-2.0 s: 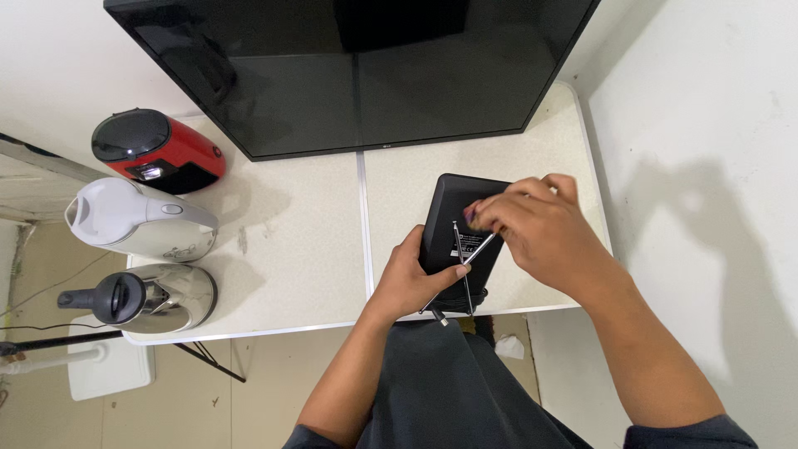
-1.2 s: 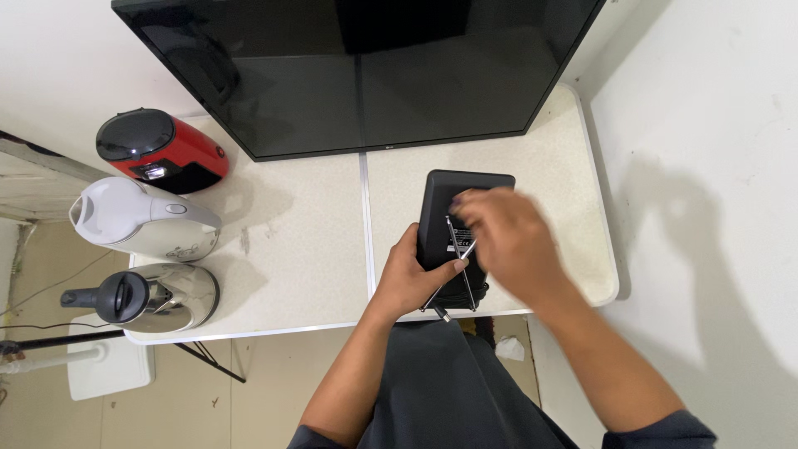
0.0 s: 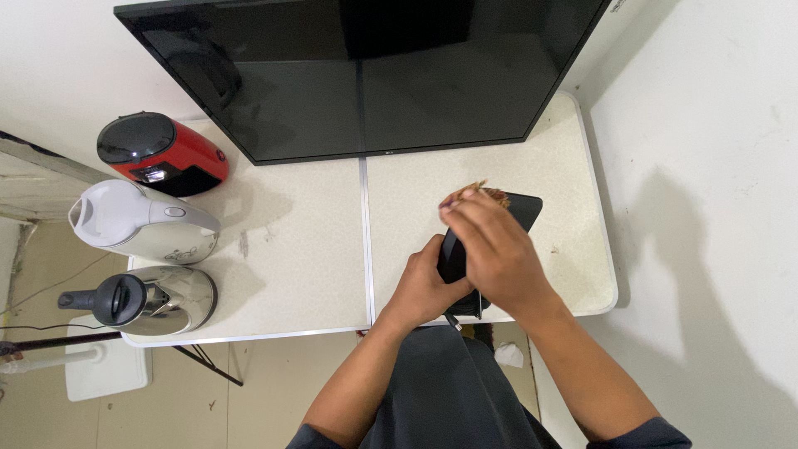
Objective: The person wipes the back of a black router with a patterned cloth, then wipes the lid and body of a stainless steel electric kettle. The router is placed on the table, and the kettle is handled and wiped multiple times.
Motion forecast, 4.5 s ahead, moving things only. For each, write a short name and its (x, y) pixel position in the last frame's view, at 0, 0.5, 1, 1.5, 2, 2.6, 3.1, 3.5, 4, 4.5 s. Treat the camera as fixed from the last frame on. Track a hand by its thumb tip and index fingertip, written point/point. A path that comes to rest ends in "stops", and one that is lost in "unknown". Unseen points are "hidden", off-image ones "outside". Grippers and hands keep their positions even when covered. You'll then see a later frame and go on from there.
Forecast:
black router with antennas: (478, 249) (467, 245) (463, 247) (464, 246) (468, 252) (437, 233) (430, 226) (450, 243) (450, 246) (449, 238)
purple patterned cloth: (469, 197) (481, 182) (489, 210) (497, 206) (472, 199) (486, 241) (472, 250) (494, 218) (487, 228) (465, 247)
left hand: (474, 282)/(460, 259) (475, 275)/(455, 249) (466, 277)/(450, 253) (467, 276)/(450, 251) (470, 282)/(451, 255) (438, 256)/(425, 223) (434, 251)/(419, 217) (449, 272)/(435, 232) (448, 275)/(432, 240) (448, 259)/(436, 229)
right hand: (467, 218)/(450, 204) (501, 208)/(482, 188) (504, 222)/(487, 203) (513, 216)/(487, 199) (493, 212)/(472, 202) (493, 247)/(481, 229) (482, 261)/(467, 240) (501, 237)/(494, 216) (488, 242)/(486, 223) (470, 257)/(462, 239)

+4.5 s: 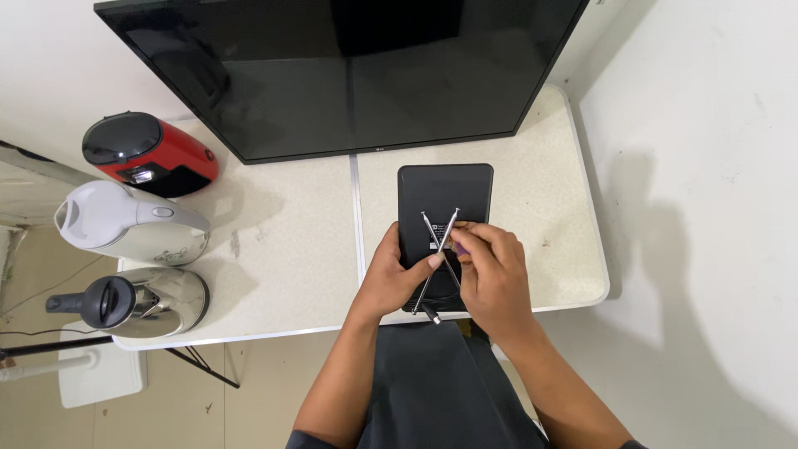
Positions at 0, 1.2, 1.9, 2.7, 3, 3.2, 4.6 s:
black router with antennas: (443, 234) (428, 231) (460, 246) (454, 249) (460, 253) (460, 238) (459, 232)
purple patterned cloth: (459, 243) (455, 279) (462, 243) (475, 201) (442, 210) (426, 236) (429, 244)
left hand: (442, 256)/(429, 226) (439, 255)/(415, 223) (462, 287)/(440, 251) (462, 286)/(440, 246) (470, 292)/(447, 251) (455, 279)/(441, 238) (386, 243)/(433, 224)
right hand: (464, 254)/(455, 235) (468, 287)/(449, 270) (474, 258)/(456, 251) (480, 220)/(467, 203) (442, 236)/(435, 224) (429, 265)/(418, 253) (438, 265)/(432, 247)

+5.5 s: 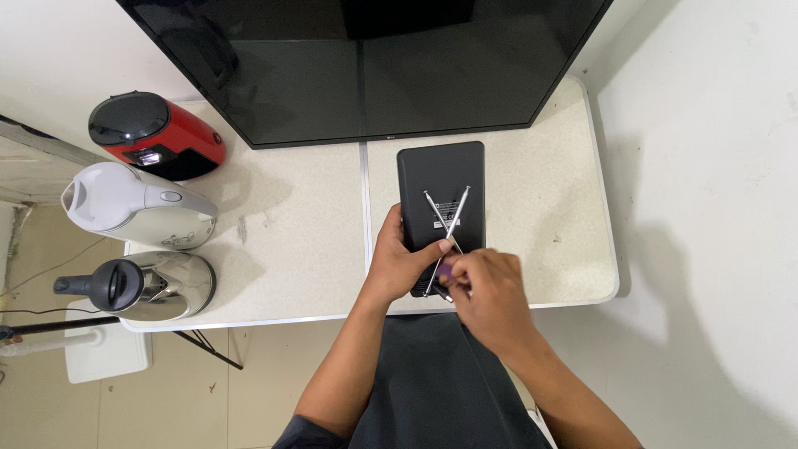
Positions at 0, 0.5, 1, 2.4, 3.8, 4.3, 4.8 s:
black router with antennas: (443, 215) (431, 214) (437, 221) (464, 244) stops
purple patterned cloth: (445, 271) (473, 264) (464, 267) (473, 210) (506, 207) (478, 214) (451, 217)
left hand: (446, 243)/(424, 210) (434, 236)/(415, 205) (440, 244)/(420, 211) (464, 282)/(454, 238) (456, 276)/(446, 227) (459, 280)/(449, 235) (463, 275)/(452, 241)
right hand: (441, 280)/(451, 275) (482, 275)/(476, 254) (476, 278)/(462, 263) (494, 222)/(478, 207) (512, 222)/(509, 201) (484, 231)/(478, 214) (463, 226)/(446, 214)

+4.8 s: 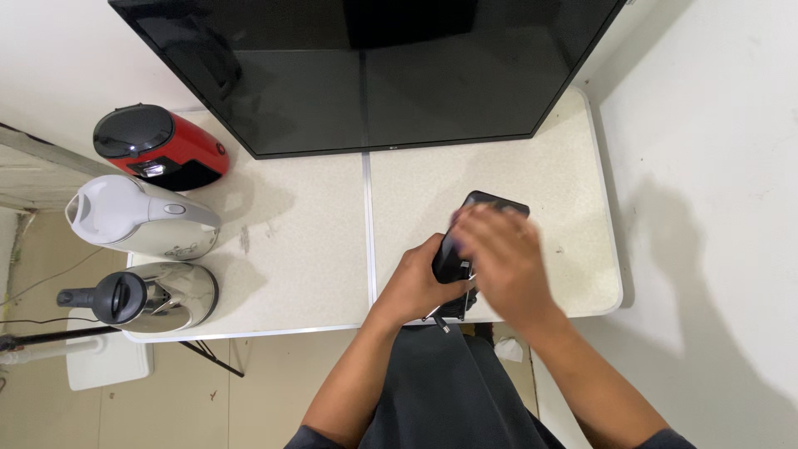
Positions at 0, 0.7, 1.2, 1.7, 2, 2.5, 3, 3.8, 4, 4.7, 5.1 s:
black router with antennas: (466, 254) (467, 258) (468, 262) (449, 261) (443, 259) (432, 261) (415, 254) (423, 260) (424, 263) (461, 262) (461, 245)
purple patterned cloth: (460, 231) (478, 226) (483, 241) (472, 234) (453, 234) (438, 246) (412, 261) (423, 237) (446, 222) (476, 216) (506, 257)
left hand: (471, 288)/(460, 254) (471, 292)/(457, 257) (469, 303)/(458, 267) (448, 299)/(441, 260) (438, 297)/(429, 262) (427, 297)/(421, 259) (413, 292)/(407, 246) (418, 300)/(411, 262) (425, 301)/(417, 262) (466, 297)/(454, 258) (465, 273)/(450, 232)
right hand: (472, 240)/(455, 228) (484, 235)/(474, 224) (484, 252)/(477, 236) (479, 245)/(469, 219) (458, 244)/(450, 224) (443, 255)/(432, 237) (419, 265)/(408, 248) (433, 244)/(422, 228) (450, 229)/(438, 208) (489, 220)/(469, 203) (508, 259)/(504, 240)

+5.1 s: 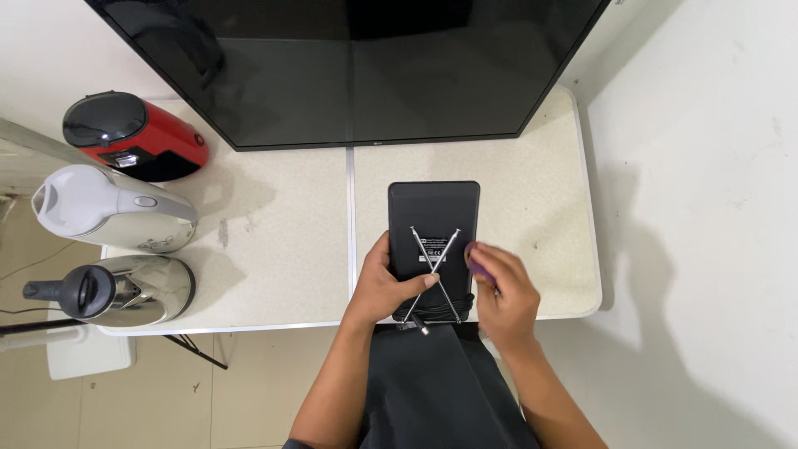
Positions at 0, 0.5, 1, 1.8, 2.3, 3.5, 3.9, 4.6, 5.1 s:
black router with antennas: (433, 248) (427, 239) (429, 238) (418, 234) (412, 236) (370, 209) (373, 218) (394, 231) (386, 232)
purple patterned cloth: (476, 262) (453, 282) (447, 287) (448, 246) (455, 222) (390, 264) (393, 270) (419, 243) (394, 288)
left hand: (435, 277)/(422, 234) (431, 270)/(414, 230) (431, 265)/(419, 228) (419, 261)/(409, 223) (411, 259)/(401, 224) (371, 236)/(358, 198) (373, 244)/(364, 208) (394, 257)/(385, 217) (387, 259)/(378, 224)
right hand: (479, 263)/(474, 245) (455, 285)/(461, 271) (453, 290)/(448, 276) (459, 254)/(455, 242) (458, 228)/(461, 213) (397, 275)/(386, 253) (399, 281)/(389, 261) (422, 254)/(420, 237) (406, 291)/(387, 278)

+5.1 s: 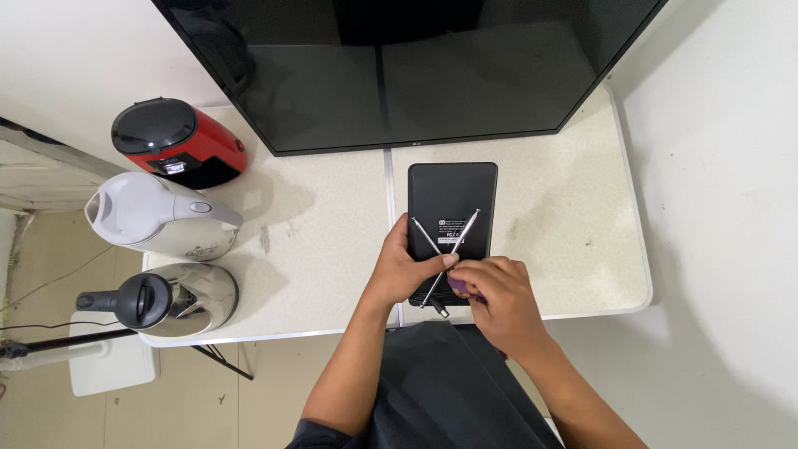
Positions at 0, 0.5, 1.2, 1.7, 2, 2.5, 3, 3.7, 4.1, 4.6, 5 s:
black router with antennas: (450, 231) (451, 234) (460, 244) (470, 253) (466, 255) (453, 248) (443, 237) (434, 231) (434, 230) (432, 223) (437, 223)
purple patterned cloth: (461, 286) (481, 250) (465, 218) (441, 230) (462, 204) (502, 212) (472, 249) (463, 249) (455, 263) stops
left hand: (454, 257)/(440, 223) (456, 266)/(441, 221) (465, 282)/(451, 235) (474, 291)/(462, 238) (470, 294)/(458, 244) (459, 279)/(444, 231) (450, 269)/(433, 222) (443, 257)/(425, 215) (442, 254)/(424, 214) stops
right hand: (472, 289)/(455, 276) (485, 258)/(480, 242) (475, 232)/(463, 219) (457, 227)/(441, 216) (483, 211)/(459, 190) (513, 221)/(494, 204) (470, 254)/(470, 236) (469, 263)/(464, 262) (466, 273)/(457, 272) stops

